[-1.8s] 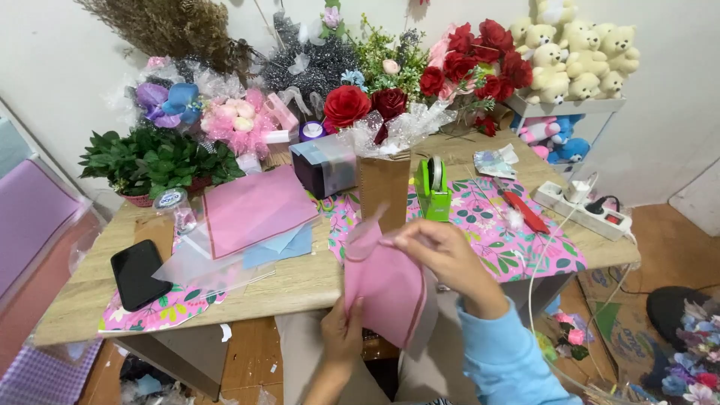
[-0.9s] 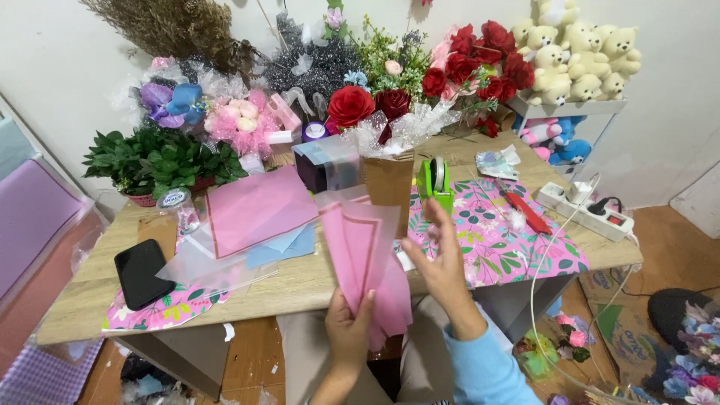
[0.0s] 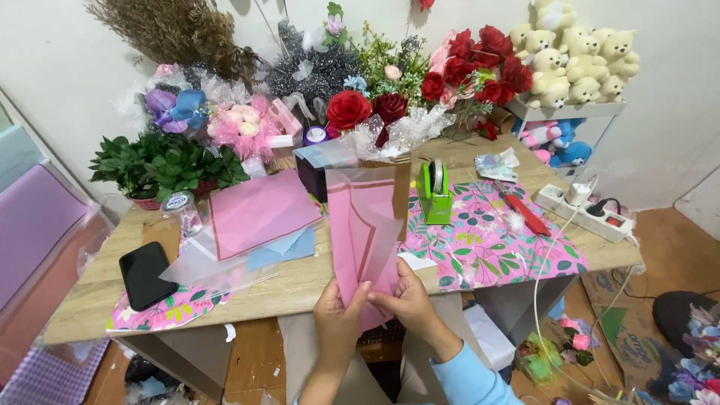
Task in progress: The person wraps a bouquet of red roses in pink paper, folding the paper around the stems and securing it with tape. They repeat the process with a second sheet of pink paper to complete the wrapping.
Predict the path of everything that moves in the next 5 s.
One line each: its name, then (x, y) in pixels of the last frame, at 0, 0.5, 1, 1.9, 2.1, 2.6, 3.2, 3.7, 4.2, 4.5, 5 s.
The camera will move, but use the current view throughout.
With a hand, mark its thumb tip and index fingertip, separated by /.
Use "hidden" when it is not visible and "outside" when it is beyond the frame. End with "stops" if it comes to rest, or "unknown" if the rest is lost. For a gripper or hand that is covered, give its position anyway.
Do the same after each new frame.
pink wrapping paper sheet: (363, 239) (345, 245) (349, 255) (345, 264) (358, 268) (371, 262) (352, 235) (327, 219) (337, 224) (368, 228) (355, 208)
left hand: (367, 285)/(364, 270) (352, 287)/(359, 294) (357, 295)/(347, 280) (373, 305)/(365, 289) (369, 310)/(360, 288) (368, 315)/(370, 293) (355, 287)/(355, 267) (358, 275)/(336, 247) (363, 277)/(355, 261) (372, 282)/(364, 257) (372, 285)/(369, 284)
right hand: (368, 294)/(376, 253) (378, 287)/(391, 249) (394, 275)/(393, 286) (374, 292)/(379, 275) (395, 256)/(408, 212) (396, 194)/(406, 159) (371, 292)/(364, 275) (374, 285)/(383, 279) (380, 293)/(382, 281) (377, 289)/(378, 289) (372, 278)/(374, 276)

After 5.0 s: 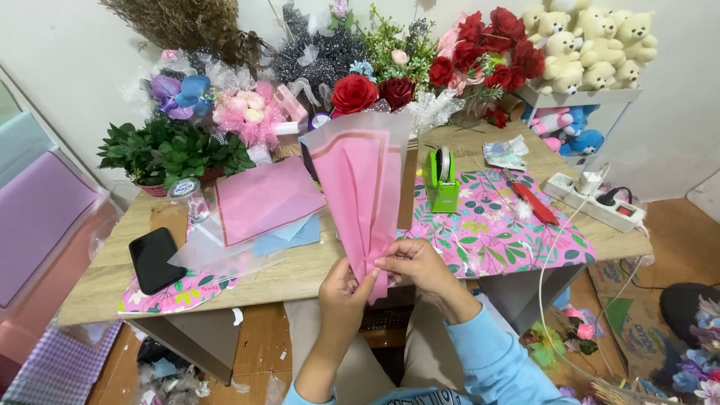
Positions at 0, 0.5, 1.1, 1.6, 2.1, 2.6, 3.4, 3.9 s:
pink wrapping paper sheet: (360, 194) (272, 167) (323, 78) (338, 84) (346, 91) (348, 95) (342, 90) (354, 131)
red rose bouquet with cardboard base: (411, 121) (388, 154) (365, 196) (375, 200) (377, 210) (381, 210) (384, 204) (404, 212)
left hand: (376, 271)/(373, 270) (312, 230)/(301, 222) (334, 163)/(332, 163) (343, 163)/(343, 161) (352, 174)/(355, 174) (365, 191)/(371, 193) (386, 232)/(372, 203) (404, 257)/(392, 242)
right hand: (376, 264)/(378, 262) (388, 194)/(422, 155) (385, 221)/(390, 190) (406, 225)/(403, 205) (392, 229)/(387, 206) (395, 228)/(390, 211) (390, 227)/(386, 214) (438, 240)/(433, 195)

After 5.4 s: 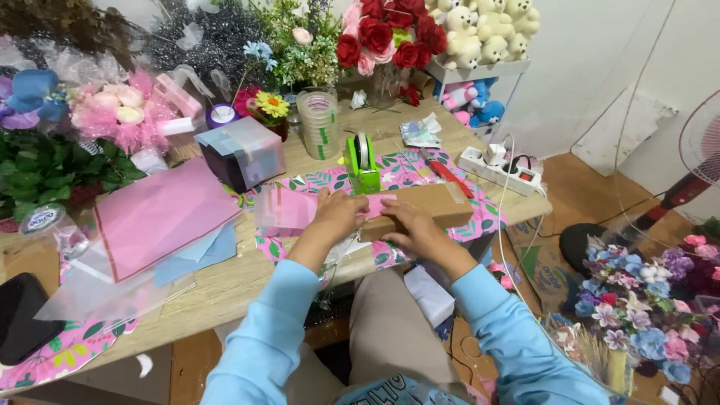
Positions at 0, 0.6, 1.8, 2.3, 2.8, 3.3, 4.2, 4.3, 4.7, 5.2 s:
left hand: (363, 221)/(366, 215) (362, 221)/(366, 217) (366, 217)/(370, 212) (366, 219)/(371, 212) (377, 229)/(371, 206) (378, 231)/(374, 206) (372, 244)/(374, 208) stops
right hand: (383, 237)/(380, 210) (381, 176)/(384, 171) (391, 205)/(395, 215) (386, 245)/(387, 249) (383, 246)/(392, 251) (372, 182)/(384, 185) (376, 190)/(382, 188) (378, 186)/(380, 181) (377, 205)/(376, 197) (370, 195)/(376, 195)

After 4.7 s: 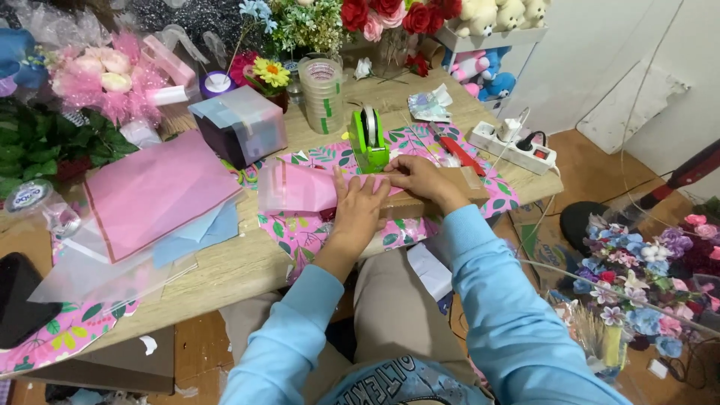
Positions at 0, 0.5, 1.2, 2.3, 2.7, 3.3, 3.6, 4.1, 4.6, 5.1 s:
pink wrapping paper sheet: (311, 189) (309, 189) (308, 185) (311, 184) (323, 180) (320, 175) (320, 175) (320, 175) (312, 163) outside
red rose bouquet with cardboard base: (401, 205) (400, 203) (396, 200) (394, 198) (389, 203) (395, 198) (393, 195) (391, 190) (386, 195) (399, 114)
left hand: (382, 223)/(386, 182) (381, 223)/(381, 191) (381, 223)/(377, 181) (376, 219)/(379, 178) (362, 210)/(351, 187) (402, 261)/(406, 253) (416, 308)/(424, 304) (398, 316)/(402, 313) (237, 230)/(226, 219) (229, 239)/(235, 231)
right hand: (387, 182)/(385, 172) (379, 170)/(385, 171) (385, 199)/(386, 160) (389, 219)/(382, 168) (392, 225)/(380, 164) (409, 219)/(422, 179) (414, 212)/(421, 179) (411, 210)/(422, 173) (420, 215)/(423, 176) (426, 174)/(430, 149)

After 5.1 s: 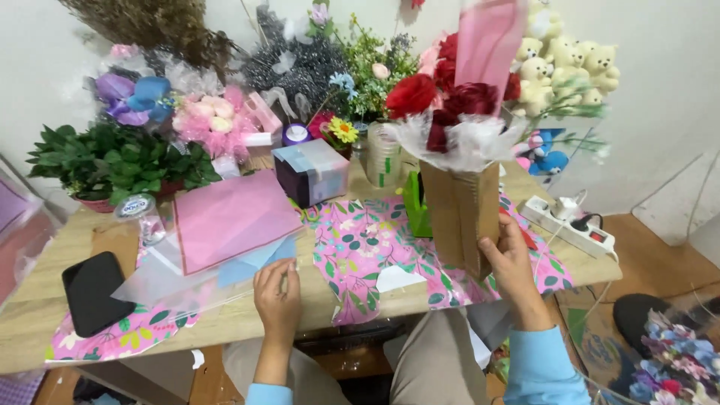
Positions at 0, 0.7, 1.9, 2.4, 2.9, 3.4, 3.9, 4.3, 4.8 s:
pink wrapping paper sheet: (489, 47) hidden (383, 227) (401, 239) (390, 234) (385, 217) (365, 219) (372, 226) (372, 241)
red rose bouquet with cardboard base: (461, 180) (406, 220) (455, 266) (452, 266) (458, 268) (449, 246) (430, 240) (437, 245) (437, 257)
left hand: (290, 269)/(296, 263) (391, 269)/(365, 233) (241, 239)/(239, 220) (391, 261)/(403, 241) (426, 269)/(439, 254) (427, 256)/(426, 233) (408, 253)/(405, 226) (421, 261)/(418, 237) (426, 282)/(414, 253)
right hand: (483, 238)/(487, 215) (435, 256)/(430, 226) (496, 290)/(492, 254) (486, 284)/(488, 259) (488, 274)/(487, 263) (477, 263)/(473, 239) (449, 258)/(452, 238) (457, 263)/(458, 240) (455, 272)/(455, 257)

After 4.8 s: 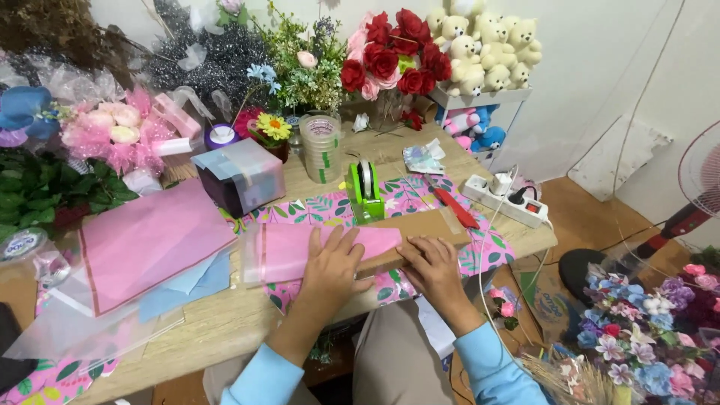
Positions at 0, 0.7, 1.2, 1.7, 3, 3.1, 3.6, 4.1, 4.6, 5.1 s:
pink wrapping paper sheet: (306, 250) (299, 257) (297, 258) (295, 259) (300, 243) (309, 239) (318, 236) (310, 237) stops
red rose bouquet with cardboard base: (382, 254) (382, 255) (383, 256) (381, 254) (400, 242) (404, 241) (405, 236) (394, 241) stops
left hand: (373, 282)/(357, 254) (369, 270)/(364, 243) (371, 270)/(364, 243) (371, 272)/(367, 245) (373, 270)/(373, 226) (380, 265)/(380, 222) (396, 259)/(385, 213) (374, 261)/(364, 217) (381, 257)/(376, 223) (376, 255)/(376, 222)
right hand: (402, 267)/(400, 251) (359, 225)/(370, 225) (368, 227)/(362, 226) (349, 220)/(365, 227) (422, 262)/(418, 205) (427, 260)/(423, 204) (428, 255)/(426, 204) (394, 264)/(386, 207) (393, 264)/(386, 221) (377, 268)/(381, 220)

